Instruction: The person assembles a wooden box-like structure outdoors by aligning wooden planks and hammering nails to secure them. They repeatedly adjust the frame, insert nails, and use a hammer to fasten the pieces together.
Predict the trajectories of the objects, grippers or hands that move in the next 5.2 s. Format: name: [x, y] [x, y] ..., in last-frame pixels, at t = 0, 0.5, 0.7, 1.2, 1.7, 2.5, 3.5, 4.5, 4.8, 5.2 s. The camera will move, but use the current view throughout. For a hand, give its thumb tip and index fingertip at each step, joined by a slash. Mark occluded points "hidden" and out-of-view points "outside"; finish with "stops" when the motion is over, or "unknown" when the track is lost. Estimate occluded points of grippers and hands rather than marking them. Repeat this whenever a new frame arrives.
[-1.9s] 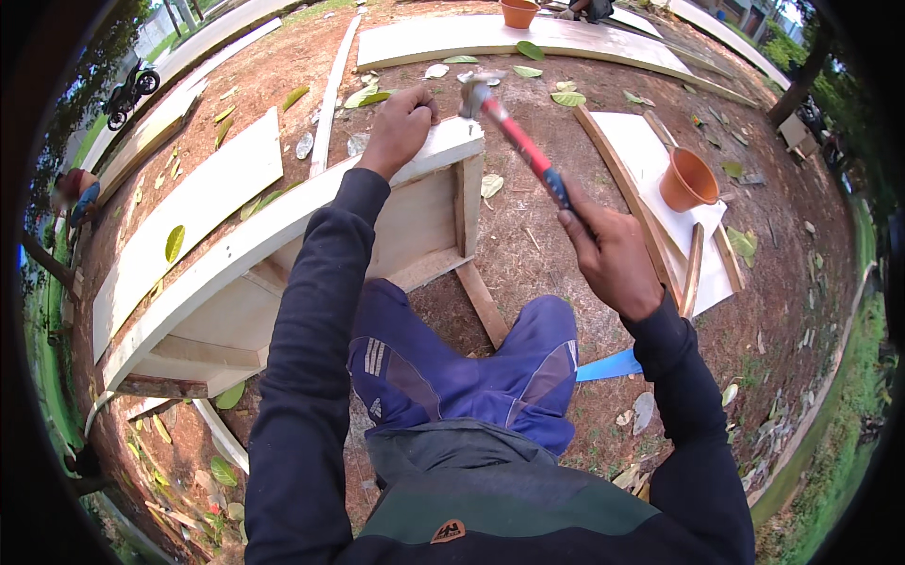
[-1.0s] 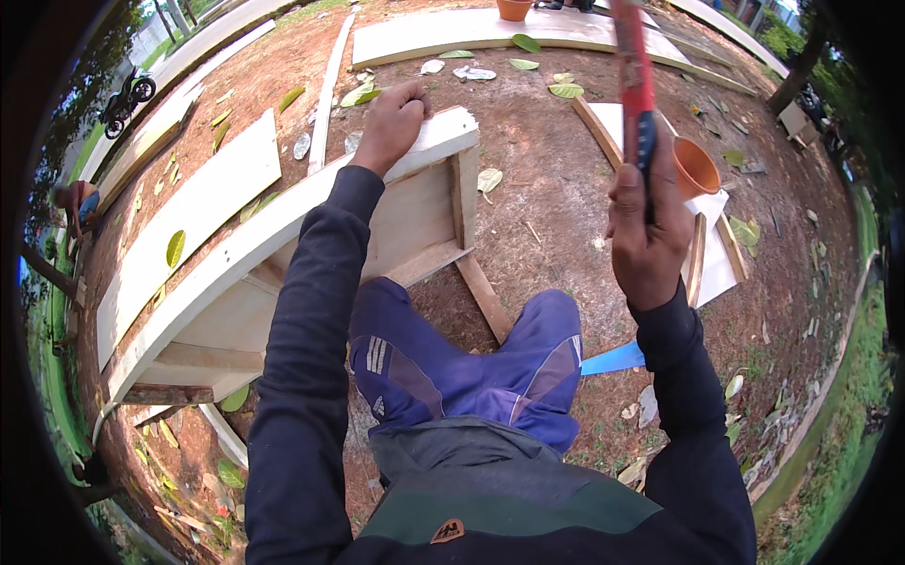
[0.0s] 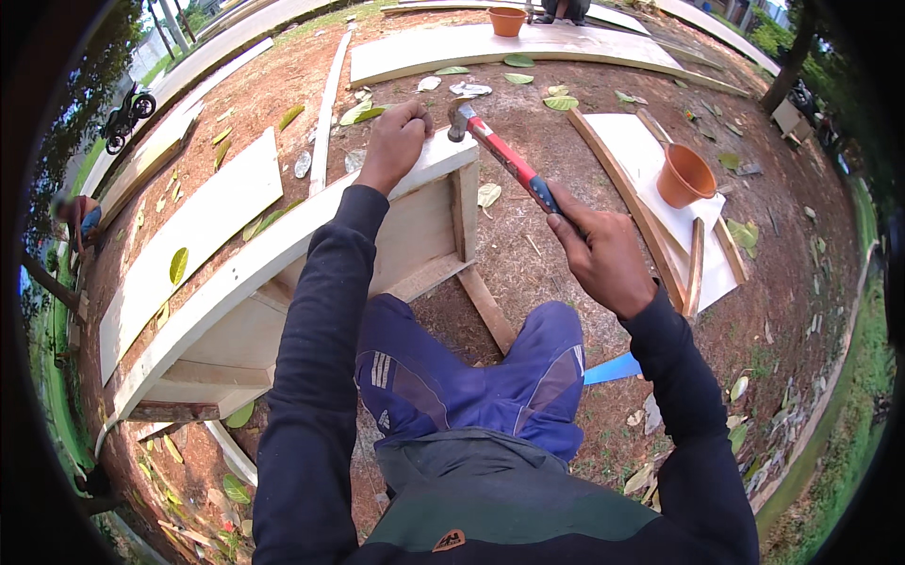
red-handled claw hammer: [509, 157] [580, 171] [577, 155] [546, 153] [538, 172] [525, 203] [507, 229] [537, 243] [541, 249] [547, 259]
wooden box frame with plywood face: [290, 290] [274, 299] [261, 315] [252, 326] [261, 327] [280, 408] [335, 400] [325, 391] [325, 369] [331, 362]
left hand: [416, 117]/[425, 122] [435, 122]/[442, 124] [457, 122]/[459, 121] [257, 220]/[243, 214] [231, 273]/[224, 281] [256, 410]/[228, 402] [287, 456]/[283, 493] [303, 437]/[275, 451] [293, 412]/[266, 426] [300, 418]/[275, 427]
right hand: [559, 214]/[558, 165] [559, 223]/[564, 229] [553, 189]/[556, 196] [533, 171]/[535, 184] [544, 163]/[533, 182] [562, 194]/[539, 219] [531, 250]/[520, 261] [560, 277]/[541, 282] [552, 279]/[537, 283] [558, 301]/[546, 301]

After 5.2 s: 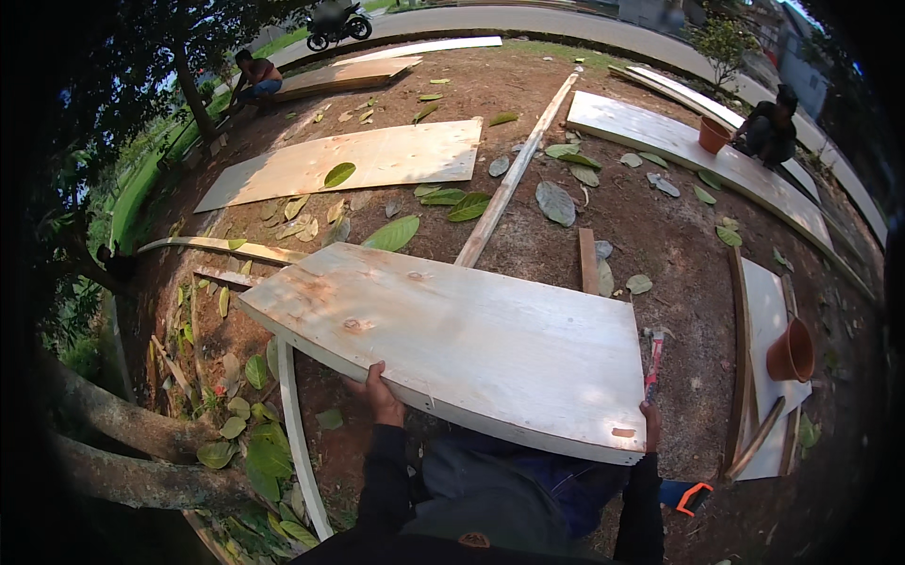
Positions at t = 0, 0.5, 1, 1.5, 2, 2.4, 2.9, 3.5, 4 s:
red-handled claw hammer: [653, 364] [638, 312] [618, 294] [687, 380] [687, 448] [662, 438] [641, 424] stops
wooden box frame with plywood face: [460, 342] [469, 309] [461, 293] [460, 308] [491, 297] stops
blue hand saw with orange handle: [670, 494] [670, 494] [670, 494] [670, 494] [670, 494] [670, 494] [658, 490] [661, 483] [708, 489]
left hand: [378, 368]/[346, 360] [367, 329]/[350, 323] [374, 311]/[362, 315] [384, 351]/[387, 355] [567, 386]/[580, 371] [528, 339]/[529, 310] [514, 339]/[525, 313] [515, 338]/[530, 316] [530, 350]/[535, 320]
right hand: [643, 403]/[633, 399] [622, 351]/[620, 348] [619, 304]/[618, 325] [682, 390]/[675, 402] [668, 467]/[660, 476] [638, 465]/[646, 464] [608, 486]/[607, 497] [626, 471]/[618, 481] [725, 499]/[717, 501]

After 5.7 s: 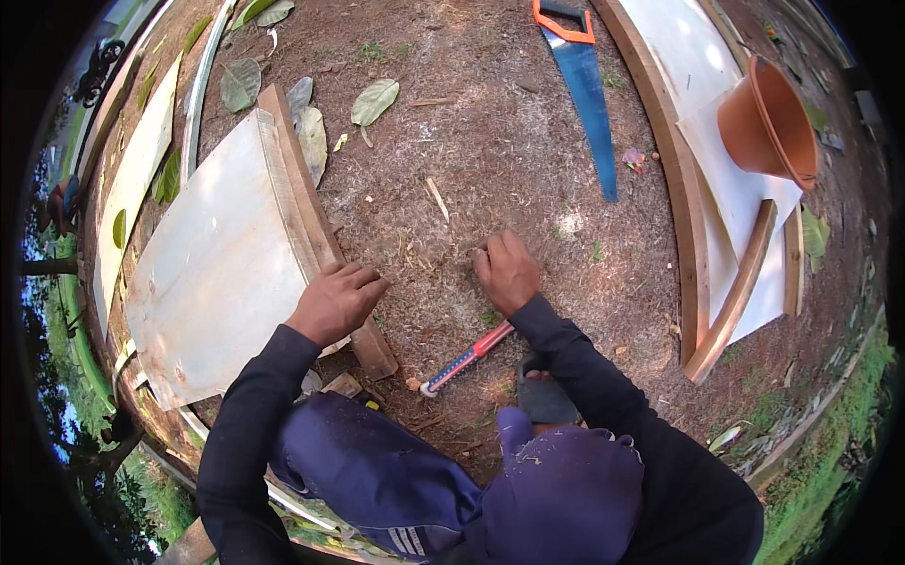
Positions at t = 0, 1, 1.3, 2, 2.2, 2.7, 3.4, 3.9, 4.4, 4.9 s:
orange bucket of nails: [768, 124] [766, 120] [768, 122] [743, 127] [744, 122] [654, 175] [558, 231] [564, 217] [559, 218] [566, 213]
single metal nail: hidden [452, 266] [462, 256] [466, 277] [468, 282] [604, 251] hidden hidden hidden hidden
left hand: [372, 300]/[379, 287] [424, 271]/[434, 261] [429, 263]/[438, 254] [438, 283]/[448, 273] [437, 286]/[448, 276] [565, 269]/[572, 252] [314, 322]/[308, 309] [479, 528]/[476, 496] [311, 451]/[315, 428] [314, 481]/[350, 472]
right hand: [484, 253]/[488, 244] [783, 140]/[763, 145] [758, 154]/[752, 148] [729, 178]/[724, 174] [728, 174]/[724, 170] [663, 257]/[661, 239] [601, 294]/[600, 280] [604, 280]/[598, 268] [600, 278]/[593, 264] [609, 263]/[595, 262]

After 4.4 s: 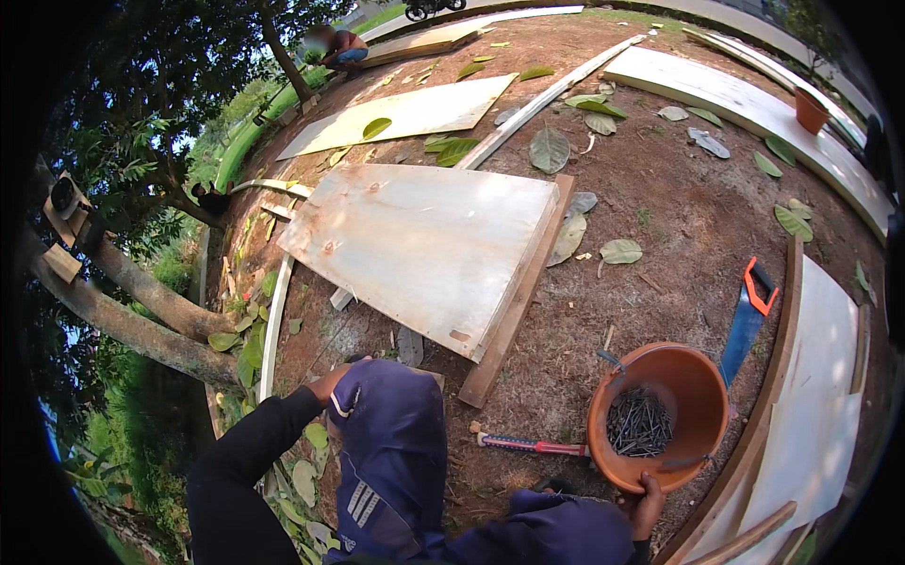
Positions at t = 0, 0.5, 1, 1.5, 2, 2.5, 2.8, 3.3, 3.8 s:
orange bucket of nails: [658, 418] [664, 419] [652, 421] [681, 360] [659, 356] [682, 362] [675, 379] [672, 357] [675, 352]
left hand: [371, 384]/[382, 380] [334, 399]/[360, 425] [385, 339]/[407, 332] [407, 460]/[437, 425] [386, 485]/[423, 451] [389, 483]/[425, 446] [392, 478]/[424, 440] [385, 466]/[420, 430] [394, 459]/[430, 424]
right hand: [646, 475]/[648, 466] [660, 470]/[650, 467] [629, 477]/[642, 465] [656, 437]/[667, 420] [661, 410]/[663, 410] [667, 422]/[670, 417] [650, 420]/[659, 407] [657, 408]/[657, 406] [661, 420]/[660, 424]

